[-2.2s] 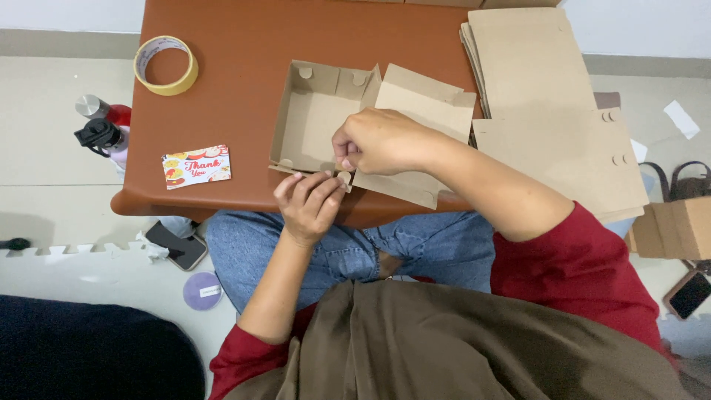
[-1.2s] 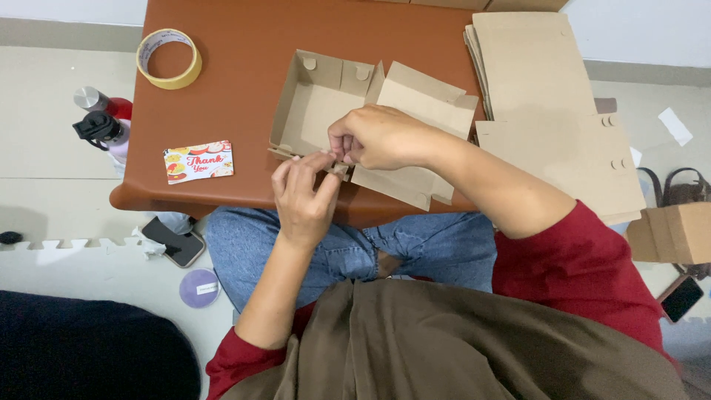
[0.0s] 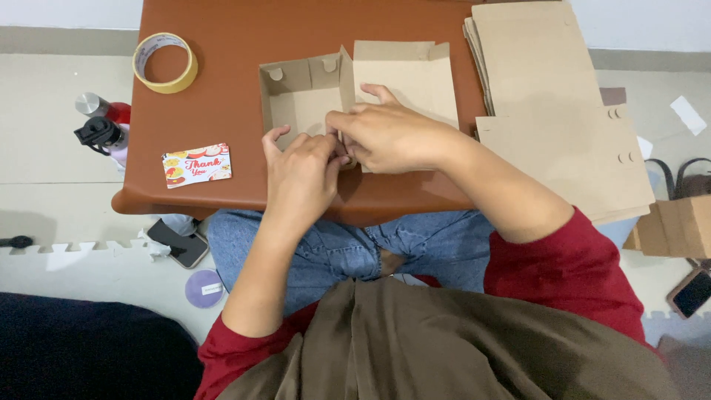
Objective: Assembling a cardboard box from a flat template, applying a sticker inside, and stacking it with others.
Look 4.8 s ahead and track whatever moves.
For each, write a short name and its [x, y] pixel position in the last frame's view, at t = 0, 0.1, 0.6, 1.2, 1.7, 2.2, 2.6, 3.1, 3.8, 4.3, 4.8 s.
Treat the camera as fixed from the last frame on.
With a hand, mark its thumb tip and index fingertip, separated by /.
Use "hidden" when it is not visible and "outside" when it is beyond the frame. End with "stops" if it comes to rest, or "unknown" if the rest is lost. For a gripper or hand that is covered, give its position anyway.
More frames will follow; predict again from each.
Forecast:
brown cardboard box with hinged lid: [350, 106] [349, 105] [358, 111] [368, 108] [362, 122] [389, 124] [395, 123] [394, 122] [376, 121] [360, 131] [373, 129]
left hand: [344, 161]/[336, 158] [349, 156]/[341, 156] [280, 142]/[290, 113] [320, 143]/[325, 148] [339, 145]/[325, 149] [374, 161]/[373, 166] [385, 167]/[377, 167] [385, 169]/[379, 168] [375, 180]/[395, 146] [379, 175]/[388, 154] [329, 217]/[300, 183]
right hand: [359, 151]/[338, 140] [366, 162]/[346, 134] [428, 118]/[407, 113] [365, 183]/[355, 182] [399, 192]/[387, 188] [387, 191]/[387, 190] [403, 192]/[397, 198] [402, 187]/[399, 193] [395, 184]/[397, 181] [386, 166]/[383, 163] [401, 174]/[400, 175]

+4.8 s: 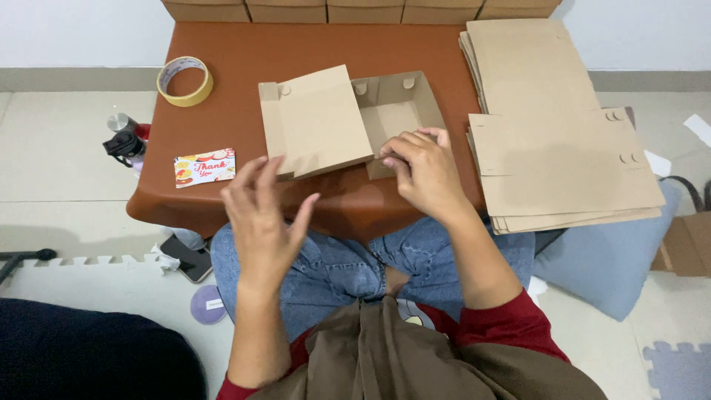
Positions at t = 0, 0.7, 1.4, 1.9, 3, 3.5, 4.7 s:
brown cardboard box with hinged lid: [355, 120] [359, 122] [366, 124] [364, 123] [379, 134] [416, 126] [416, 120]
left hand: [315, 197]/[283, 159] [303, 190]/[317, 188] [325, 185]/[319, 188] [324, 185]/[331, 184] [321, 220]/[316, 148] [429, 196]/[421, 187] [435, 191]/[431, 201]
right hand: [385, 161]/[384, 161] [338, 186]/[339, 188] [343, 200]/[345, 205] [343, 195]/[342, 200] [434, 189]/[424, 195] [439, 208]/[444, 188] [446, 183]/[447, 182]

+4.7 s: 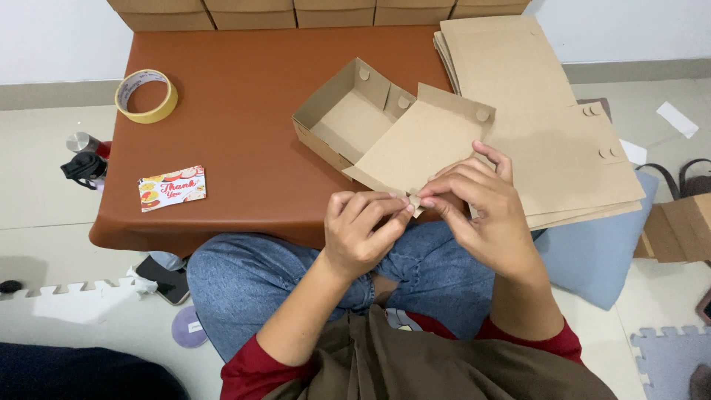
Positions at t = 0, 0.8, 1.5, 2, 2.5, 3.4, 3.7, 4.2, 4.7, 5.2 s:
brown cardboard box with hinged lid: [389, 133] [387, 131] [367, 122] [364, 112] [334, 118] [326, 116] stops
colorful Thank You sticker: [172, 189] [172, 189] [172, 189] [172, 189] [172, 189] [172, 189] [173, 191] [170, 177] [306, 137] [326, 153]
left hand: [410, 205]/[408, 215] [405, 200]/[406, 193] [357, 191]/[346, 154] [391, 199]/[384, 185] [320, 185]/[313, 186] [175, 202]/[156, 181] [168, 211]/[157, 183] [153, 198]/[155, 188] [271, 154]/[283, 147] [302, 148]/[302, 156]
right hand: [421, 197]/[422, 196] [417, 206]/[418, 191] [442, 169]/[445, 172] [378, 220]/[366, 168] [385, 187]/[383, 181] [254, 218]/[238, 206] [205, 204]/[195, 190] [192, 177]/[193, 177] [341, 126]/[337, 128] [342, 144]/[353, 154]

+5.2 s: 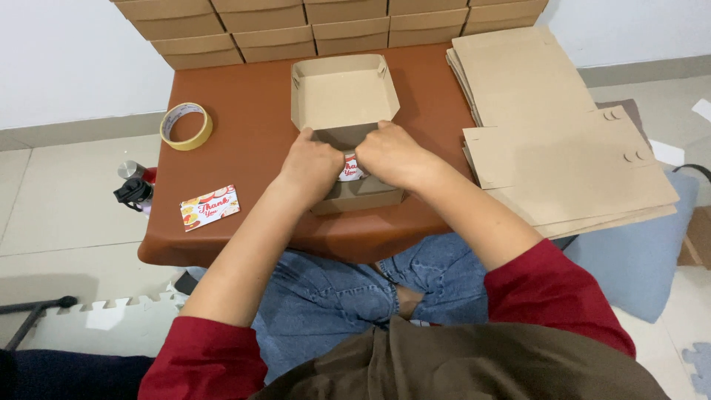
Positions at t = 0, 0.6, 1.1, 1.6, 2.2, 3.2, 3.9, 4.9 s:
brown cardboard box with hinged lid: [345, 133] [352, 135] [347, 139] [350, 166] [355, 176] [356, 167] outside outside
left hand: [326, 163]/[327, 171] [299, 106]/[286, 121] [290, 141]/[288, 126] [296, 178]/[290, 145] [306, 210]/[310, 181] [323, 214]/[314, 188] outside outside
right hand: [364, 158]/[375, 167] [395, 96]/[408, 81] [408, 128]/[404, 103] [416, 175]/[399, 128] [405, 203]/[398, 167] [402, 208]/[401, 178] outside outside

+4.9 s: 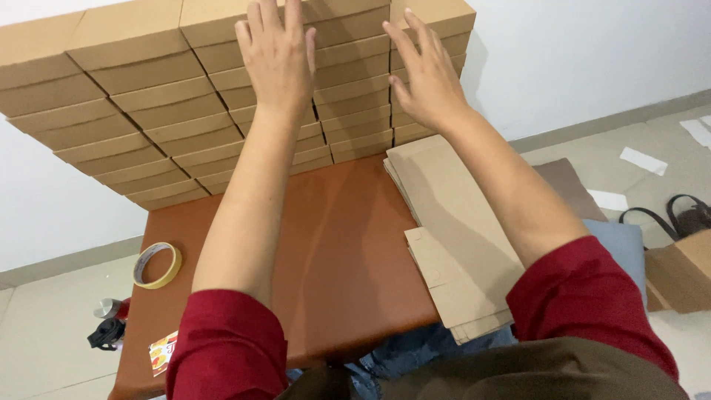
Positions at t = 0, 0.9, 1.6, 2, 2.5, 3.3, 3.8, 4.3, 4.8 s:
flat cardboard box template: [458, 228] [458, 228] [480, 252] [481, 251] [486, 226] [419, 250] [330, 293] [293, 300] [311, 294]
left hand: [306, 31]/outside [458, 297]/[457, 261] [456, 324]/[459, 282] [460, 324]/[456, 294] [439, 288]/[451, 284] [377, 308]/[396, 305] [282, 360]/[294, 356] [263, 359]/[265, 337] [284, 364]/[277, 331]
right hand: [400, 77]/[387, 27] [460, 316]/[466, 270] [465, 316]/[466, 279] [471, 299]/[464, 279] [507, 288]/[491, 267] [510, 286]/[493, 275] [440, 325]/[424, 321] [365, 343]/[356, 315] outside/[277, 351]

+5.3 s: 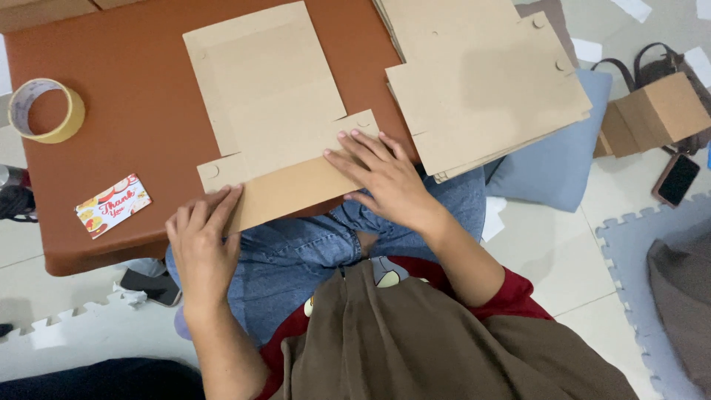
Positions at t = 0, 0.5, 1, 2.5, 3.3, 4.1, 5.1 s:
flat cardboard box template: [283, 128] [302, 149] [284, 127] [282, 145] [285, 147] [284, 150] [267, 151]
left hand: [240, 223]/[240, 188] [211, 171]/[163, 144] [296, 188]/[232, 146] [292, 143]/[269, 109] [313, 163]/[311, 142] [250, 187]/[213, 145] [266, 168]/[257, 134]
right hand: [346, 196]/[325, 156] [369, 184]/[372, 179] [319, 174]/[336, 133] [291, 114]/[302, 79] [351, 176]/[348, 160] [364, 140]/[346, 116] [294, 110]/[287, 93]

